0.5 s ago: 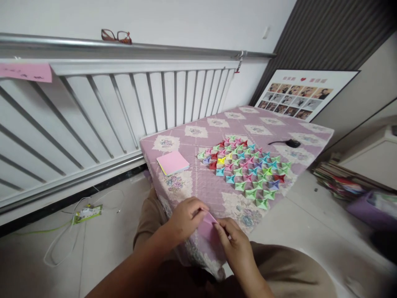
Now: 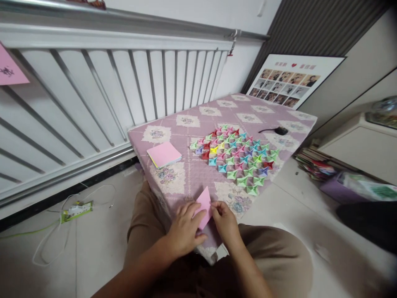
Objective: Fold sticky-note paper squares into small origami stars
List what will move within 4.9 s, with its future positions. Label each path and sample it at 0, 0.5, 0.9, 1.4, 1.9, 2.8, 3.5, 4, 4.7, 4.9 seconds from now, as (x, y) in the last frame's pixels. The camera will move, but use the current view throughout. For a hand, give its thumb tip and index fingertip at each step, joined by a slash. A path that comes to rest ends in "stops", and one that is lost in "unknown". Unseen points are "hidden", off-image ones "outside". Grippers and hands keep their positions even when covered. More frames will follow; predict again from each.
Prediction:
left hand: (202, 229)/(205, 209) (203, 228)/(208, 210) (200, 219)/(203, 217) (199, 216)/(200, 216) (195, 214)/(195, 218) (194, 211)/(191, 216) (195, 211)/(190, 214) (194, 211)/(190, 214) (199, 216)/(208, 213) (201, 218)/(208, 215)
right hand: (212, 207)/(212, 207) (214, 205)/(213, 205) (212, 209)/(209, 207) (216, 218)/(209, 214) (211, 213)/(211, 215) (208, 212)/(211, 215) (207, 209)/(212, 215) (207, 209)/(212, 216) (211, 211)/(215, 216) (216, 213)/(218, 217)

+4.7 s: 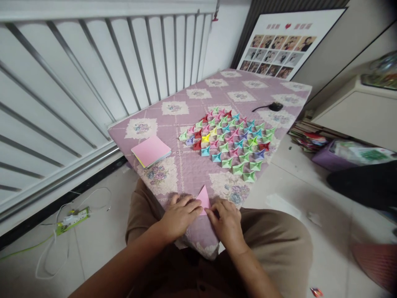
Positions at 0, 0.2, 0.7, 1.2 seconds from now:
left hand: (195, 215)/(204, 210) (196, 217)/(204, 212) (196, 219)/(202, 214) (182, 222)/(193, 217)
right hand: (207, 208)/(212, 212) (212, 209)/(215, 212) (204, 223)/(198, 209) (203, 230)/(198, 213)

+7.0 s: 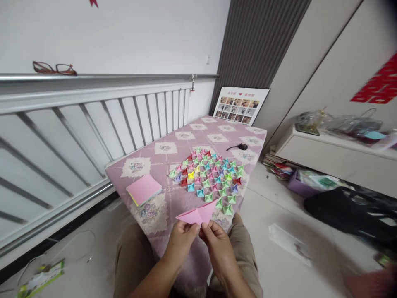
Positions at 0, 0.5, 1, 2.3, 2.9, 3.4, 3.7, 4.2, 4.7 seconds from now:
pink folded paper square: (199, 215) (194, 218) (191, 221) (189, 225) (188, 224) (190, 228) (190, 228) (190, 230) (193, 235)
left hand: (200, 223)/(200, 219) (196, 224)/(197, 224) (190, 224)/(191, 227) (190, 228)/(191, 227) (185, 223)/(190, 226) (185, 225)/(191, 230) (185, 224)/(189, 231) stops
right hand: (203, 224)/(201, 231) (197, 229)/(195, 237) (213, 219)/(212, 218) (197, 231)/(195, 233) (197, 231)/(196, 232) (195, 229)/(195, 233) (197, 230)/(194, 236) (195, 243)/(194, 239) (197, 239)/(195, 235)

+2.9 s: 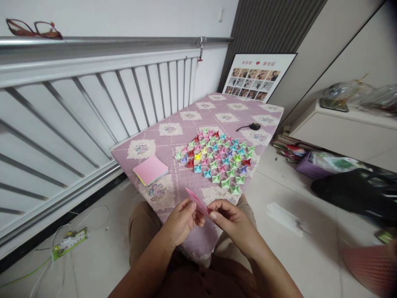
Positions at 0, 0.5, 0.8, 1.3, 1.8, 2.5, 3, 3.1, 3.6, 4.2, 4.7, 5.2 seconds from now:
pink folded paper square: (199, 204) (201, 208) (201, 208) (201, 210) (205, 215) (207, 222) (208, 225) (208, 225) (208, 223) (209, 226) (210, 225) (207, 216)
left hand: (196, 203)/(200, 206) (196, 205)/(201, 209) (196, 204)/(200, 211) (195, 205)/(200, 213) (195, 205)/(200, 213) (200, 211)/(202, 215) (200, 211)/(202, 217) (200, 212)/(202, 218) (200, 210)/(202, 216) (201, 212)/(205, 218) (200, 212)/(206, 218) (200, 208)/(203, 215)
right hand: (209, 211)/(208, 212) (208, 210)/(207, 213) (209, 211)/(205, 216) (207, 223)/(206, 218) (209, 219)/(207, 215) (207, 217)/(208, 218) (208, 220)/(208, 220) (207, 219)/(208, 220) (208, 215)/(208, 216) (207, 216)/(206, 218) (207, 213)/(206, 218) (210, 216)/(206, 207)

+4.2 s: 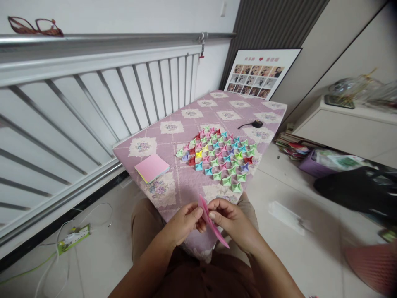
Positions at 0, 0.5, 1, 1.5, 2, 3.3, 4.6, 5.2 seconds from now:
pink folded paper square: (210, 222) (211, 221) (208, 213) (207, 215) (205, 219) (216, 246) (205, 218) (205, 221)
left hand: (202, 208)/(207, 214) (202, 209)/(207, 214) (201, 205)/(204, 212) (201, 207)/(201, 203) (202, 210)/(204, 207) (205, 235)/(207, 234) (199, 222)/(195, 221) (199, 226)/(198, 225)
right hand: (209, 212)/(208, 214) (209, 209)/(207, 214) (211, 212)/(207, 204) (211, 213)/(208, 218) (207, 221)/(200, 222) (216, 238)/(218, 240) (211, 215)/(207, 219) (212, 218)/(209, 219)

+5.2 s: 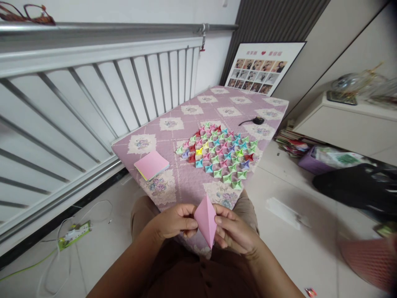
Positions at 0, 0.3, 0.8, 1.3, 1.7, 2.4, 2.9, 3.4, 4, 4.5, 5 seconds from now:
pink folded paper square: (206, 219) (206, 217) (207, 213) (208, 211) (207, 210) (207, 211) (208, 211) (207, 212) (208, 215) (207, 214) (205, 214)
left hand: (200, 225)/(200, 223) (197, 222)/(201, 221) (199, 215)/(196, 214) (205, 229)/(206, 227) (205, 226)/(205, 223) (203, 223)/(202, 225) (202, 221)/(202, 224) (202, 221)/(200, 225) (200, 214)/(202, 213) (197, 207)/(194, 214) (194, 208)/(191, 216)
right hand: (214, 216)/(210, 218) (214, 213)/(213, 216) (212, 218)/(209, 216) (210, 220)/(208, 223) (209, 223)/(209, 225) (207, 219)/(208, 221) (209, 212)/(209, 216) (213, 207)/(213, 212) stops

